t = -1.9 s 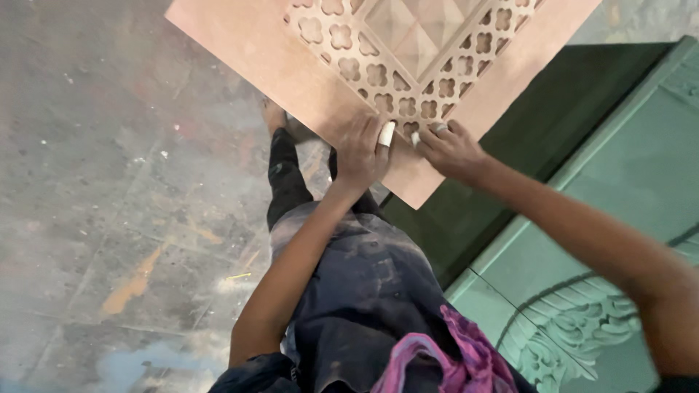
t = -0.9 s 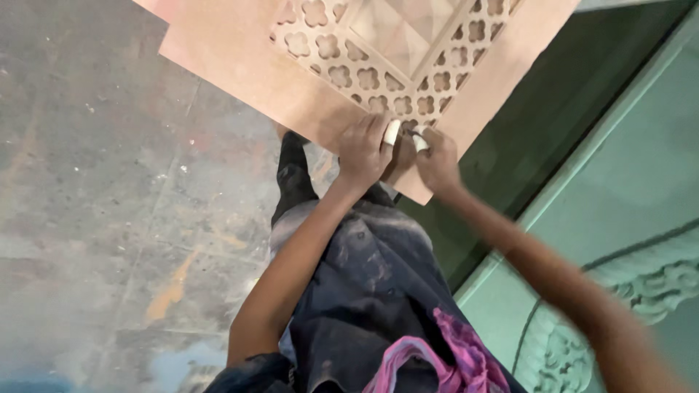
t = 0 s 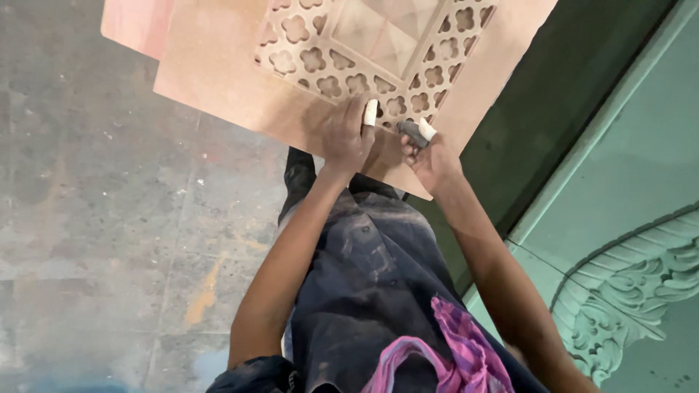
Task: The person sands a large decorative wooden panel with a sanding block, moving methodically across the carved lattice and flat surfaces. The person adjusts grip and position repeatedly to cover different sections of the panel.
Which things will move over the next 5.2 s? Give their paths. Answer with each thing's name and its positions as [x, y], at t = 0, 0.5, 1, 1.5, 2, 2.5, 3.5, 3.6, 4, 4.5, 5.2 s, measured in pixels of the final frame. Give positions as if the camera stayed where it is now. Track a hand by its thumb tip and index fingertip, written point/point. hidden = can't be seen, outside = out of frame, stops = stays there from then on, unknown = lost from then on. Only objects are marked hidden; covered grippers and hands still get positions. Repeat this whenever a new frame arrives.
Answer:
small dark folded sandpaper: [413, 132] [422, 146] [453, 143] [489, 157] [491, 154] [454, 148] [407, 123] [402, 124] [411, 136] [425, 123] [458, 155]
left hand: [371, 115]/[371, 96] [404, 140]/[414, 132] [446, 142]/[448, 135] [481, 187]/[491, 177] [476, 163]/[484, 141] [443, 139]/[449, 138] [389, 84]/[402, 59] [387, 90]/[398, 63] [382, 87]/[394, 61] [410, 123]/[427, 117] [440, 155]/[455, 148]
right hand: [424, 122]/[406, 127] [419, 157]/[425, 127] [461, 147]/[462, 134] [482, 163]/[478, 142] [482, 163]/[489, 151] [450, 168]/[478, 152] [402, 141]/[404, 124] [405, 138]/[409, 127] [402, 148]/[398, 135] [413, 140]/[419, 124] [447, 167]/[456, 153]

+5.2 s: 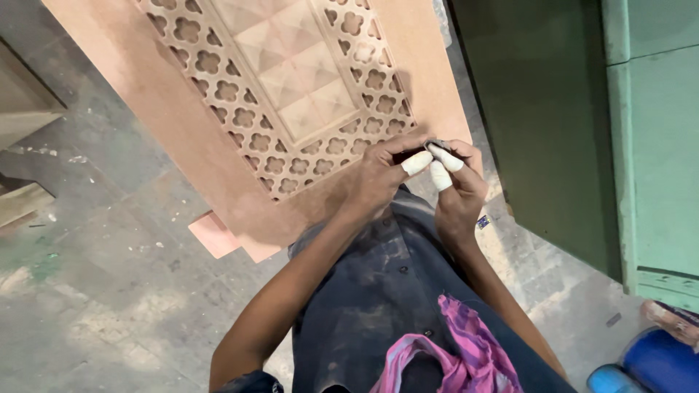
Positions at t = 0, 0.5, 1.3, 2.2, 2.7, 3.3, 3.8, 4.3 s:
small dark folded sandpaper: [437, 146] [446, 157] [443, 154] [401, 126] [394, 131] [397, 130] [396, 130] [393, 138]
left hand: [425, 160]/[432, 140] [435, 163]/[441, 153] [427, 155]/[436, 146] [353, 125]/[358, 117] [351, 124]/[349, 115] [388, 143]/[393, 135] [353, 127]/[358, 113] [369, 141]/[374, 118]
right hand: [436, 166]/[433, 150] [445, 171]/[451, 161] [438, 170]/[443, 153] [403, 124]/[403, 121] [401, 128]/[400, 126] [404, 148]/[394, 133] [390, 138]/[390, 132] [401, 143]/[390, 138]

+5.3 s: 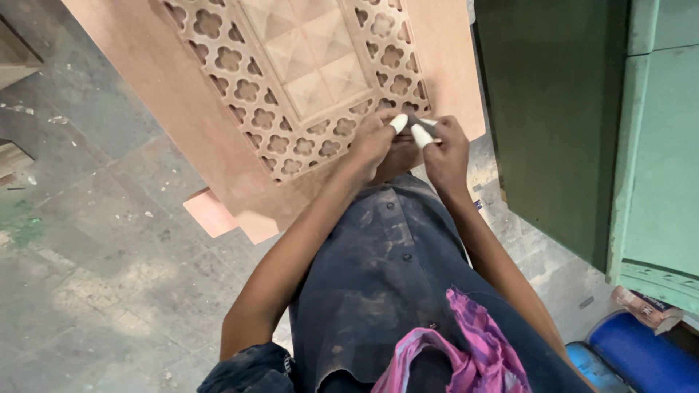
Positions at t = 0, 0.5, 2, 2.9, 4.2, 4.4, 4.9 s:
small dark folded sandpaper: [416, 122] [399, 121] [402, 117] [409, 108] [402, 108] [402, 106] [434, 130]
left hand: [402, 121]/[409, 116] [365, 95]/[363, 78] [369, 98]/[367, 82] [370, 95]/[367, 79] [381, 115]/[370, 84] [386, 111]/[366, 78] [379, 115]/[369, 80]
right hand: [429, 136]/[419, 117] [397, 134]/[395, 122] [413, 122]/[398, 112] [408, 111]/[402, 110] [402, 113]/[403, 105] [406, 113]/[405, 105] [428, 132]/[419, 136]

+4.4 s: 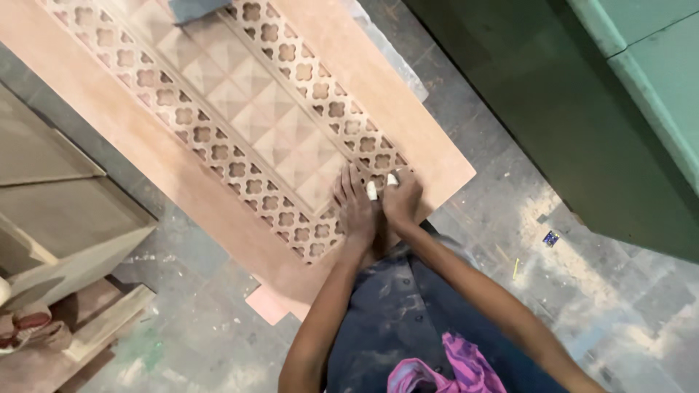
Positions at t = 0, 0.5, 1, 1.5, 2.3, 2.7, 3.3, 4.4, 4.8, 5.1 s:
small dark folded sandpaper: [393, 175] [423, 186] [399, 177] [400, 186] [394, 176] [401, 174] [395, 179] [425, 141] [408, 150] [406, 157]
right hand: [399, 180]/[396, 174] [418, 189]/[413, 195] [408, 190]/[397, 185] [405, 197]/[393, 186] [402, 192]/[394, 183] [407, 172]/[400, 170] [407, 189]/[402, 183] [426, 146]/[419, 146] [409, 155]/[400, 146] [425, 152]/[408, 159]

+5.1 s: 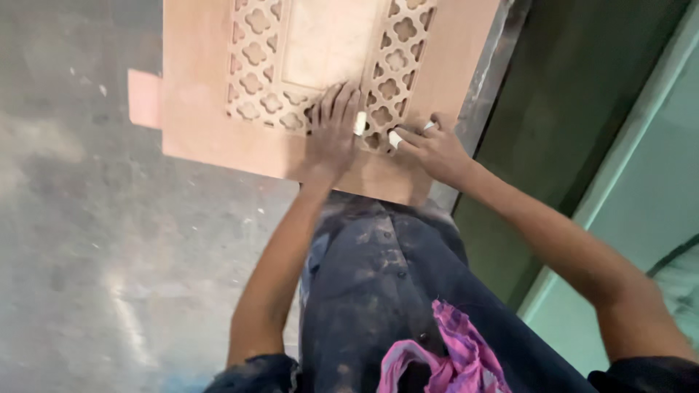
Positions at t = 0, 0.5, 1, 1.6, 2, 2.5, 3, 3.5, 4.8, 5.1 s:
small dark folded sandpaper: [400, 135] [388, 134] [405, 127] [393, 128] [417, 140] [388, 135] [392, 141] [387, 122] hidden hidden
left hand: [355, 124]/[355, 89] [365, 137]/[353, 113] [363, 137]/[354, 107] [348, 120]/[346, 86] [362, 132]/[368, 117] [379, 134]/[389, 124] [391, 153]/[405, 130] [380, 135]/[382, 123] [392, 124]/[382, 123] [391, 125]/[387, 125]
right hand: [415, 149]/[399, 139] [393, 155]/[385, 139] [403, 132]/[401, 119] [390, 137]/[398, 118] [417, 146]/[432, 127] [401, 157]/[416, 135] [402, 146]/[401, 140] [409, 142]/[411, 131] [442, 132]/[444, 125] [441, 129]/[442, 123]

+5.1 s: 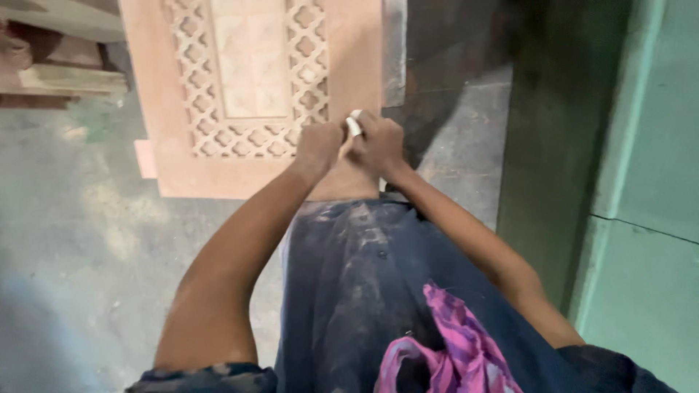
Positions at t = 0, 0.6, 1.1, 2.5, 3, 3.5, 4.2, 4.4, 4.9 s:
small dark folded sandpaper: hidden hidden hidden [299, 132] [309, 134] [306, 141] [311, 122] [327, 110] [310, 123]
left hand: [330, 134]/[331, 135] [337, 129]/[331, 131] [329, 123]/[320, 126] [286, 140]/[287, 122] [304, 144]/[302, 126] [311, 146]/[309, 132] [257, 154]/[239, 148] [265, 156]/[244, 147] [266, 157]/[242, 150]
right hand: [349, 124]/[349, 118] [340, 122]/[343, 118] [348, 144]/[347, 138] [315, 129]/[308, 125] [312, 138]/[307, 129] [302, 144]/[297, 136] [323, 133]/[315, 127] [322, 102]/[321, 98] [325, 125]/[307, 128]

